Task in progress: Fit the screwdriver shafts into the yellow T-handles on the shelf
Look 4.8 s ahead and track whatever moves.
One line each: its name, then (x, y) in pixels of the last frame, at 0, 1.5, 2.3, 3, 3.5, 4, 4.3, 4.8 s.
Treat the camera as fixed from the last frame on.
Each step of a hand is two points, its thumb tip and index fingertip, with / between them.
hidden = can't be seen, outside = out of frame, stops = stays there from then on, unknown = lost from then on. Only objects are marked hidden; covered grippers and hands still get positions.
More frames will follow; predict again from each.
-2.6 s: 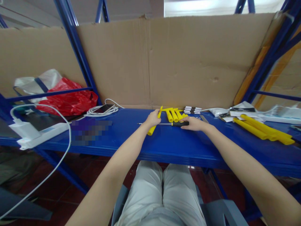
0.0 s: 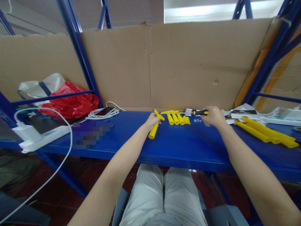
right hand: (202, 115)/(200, 112) (203, 114)/(202, 113) (203, 119)/(203, 117) (201, 122)/(202, 122) (199, 124)/(202, 120) (201, 123)/(203, 121) (202, 122)/(203, 119) (200, 122)/(202, 118)

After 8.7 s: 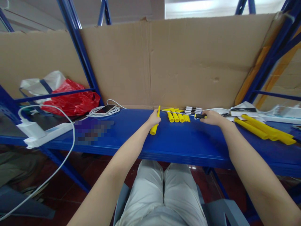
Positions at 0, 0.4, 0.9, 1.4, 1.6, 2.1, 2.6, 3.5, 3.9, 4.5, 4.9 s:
yellow T-handle: (156, 122) (156, 121) (156, 122) (156, 122) (156, 122) (156, 122) (155, 122) (156, 122) (155, 121) (158, 120) (165, 122)
black and yellow screwdriver: (195, 116) (196, 115) (195, 115) (196, 115) (196, 117) (196, 117) (196, 117) (197, 119) (195, 119) (188, 124) (184, 125)
left hand: (159, 120)/(159, 110) (159, 120)/(160, 110) (160, 121)/(160, 110) (160, 121)/(160, 110) (160, 121)/(160, 110) (160, 121)/(160, 111) (160, 121)/(160, 110) (160, 120)/(160, 109) (157, 118)/(160, 106) (165, 118)/(164, 104) (172, 120)/(175, 107)
right hand: (200, 119)/(199, 118) (199, 118)/(202, 115) (201, 119)/(201, 117) (200, 119)/(200, 119) (201, 120)/(202, 119) (201, 120)/(201, 121) (201, 121)/(201, 122) (201, 123)/(202, 122) (200, 124)/(200, 123) (192, 128)/(193, 127) (183, 122)/(182, 121)

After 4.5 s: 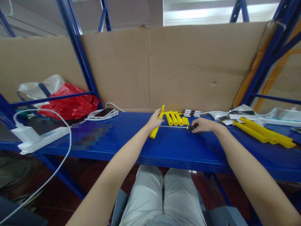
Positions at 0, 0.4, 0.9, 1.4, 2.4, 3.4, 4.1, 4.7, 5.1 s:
yellow T-handle: (158, 124) (164, 126) (167, 127) (167, 127) (167, 123) (191, 119) (159, 116) (167, 121) (168, 122)
left hand: (164, 121)/(163, 108) (171, 124)/(174, 110) (174, 126)/(178, 113) (175, 126)/(177, 111) (175, 121)/(174, 108) (196, 116)/(197, 112) (165, 113)/(164, 99) (166, 124)/(179, 118) (166, 125)/(179, 119)
right hand: (192, 131)/(193, 130) (183, 126)/(182, 125) (179, 117)/(179, 117) (180, 116)/(181, 117) (201, 123)/(199, 124) (207, 117)/(206, 118) (195, 121)/(189, 123) (197, 123)/(194, 124) (196, 119)/(192, 120)

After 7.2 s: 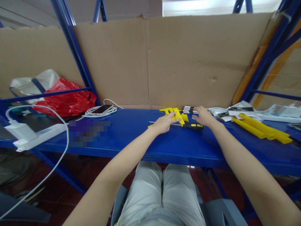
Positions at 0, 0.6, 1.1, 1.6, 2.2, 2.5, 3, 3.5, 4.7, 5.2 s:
yellow T-handle: (168, 119) (169, 121) (168, 121) (169, 121) (168, 119) (168, 119) (168, 119) (168, 118) (168, 105) (161, 113)
small yellow clamp plate: (180, 117) (182, 120) (184, 118) stops
left hand: (168, 123)/(180, 120) (169, 124)/(182, 120) (169, 123)/(181, 120) (170, 123)/(183, 117) (168, 121)/(179, 115) (169, 121)/(180, 115) (168, 121)/(180, 115) (168, 121)/(176, 112) (168, 118)/(171, 113) (163, 119)/(164, 115)
right hand: (193, 114)/(192, 109) (183, 117)/(174, 112) (185, 115)/(177, 112) (187, 116)/(179, 113) (187, 118)/(188, 120) (186, 120)/(187, 120) (187, 118)/(185, 120) (176, 116)/(173, 113) (188, 102)/(188, 102) (186, 107)/(185, 106)

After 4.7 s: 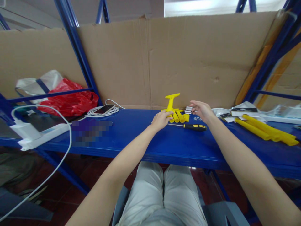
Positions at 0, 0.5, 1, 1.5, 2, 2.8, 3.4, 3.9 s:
yellow T-handle: (170, 105) (163, 114) stops
yellow scraper with card sleeve: (262, 125) (262, 125) (262, 125) (262, 125) (262, 125) (262, 125) (255, 113) (250, 104)
left hand: (170, 118)/(173, 114) (165, 119)/(166, 115) (166, 120)/(169, 116) (164, 120)/(169, 117) (164, 120)/(168, 116) (164, 116)/(169, 115) (165, 117)/(170, 117) (165, 115)/(169, 110)
right hand: (190, 102)/(190, 102) (188, 107)/(187, 107) (185, 110)/(184, 109) (184, 110)/(183, 110) (184, 111)/(183, 111) (197, 110)/(196, 112) unknown

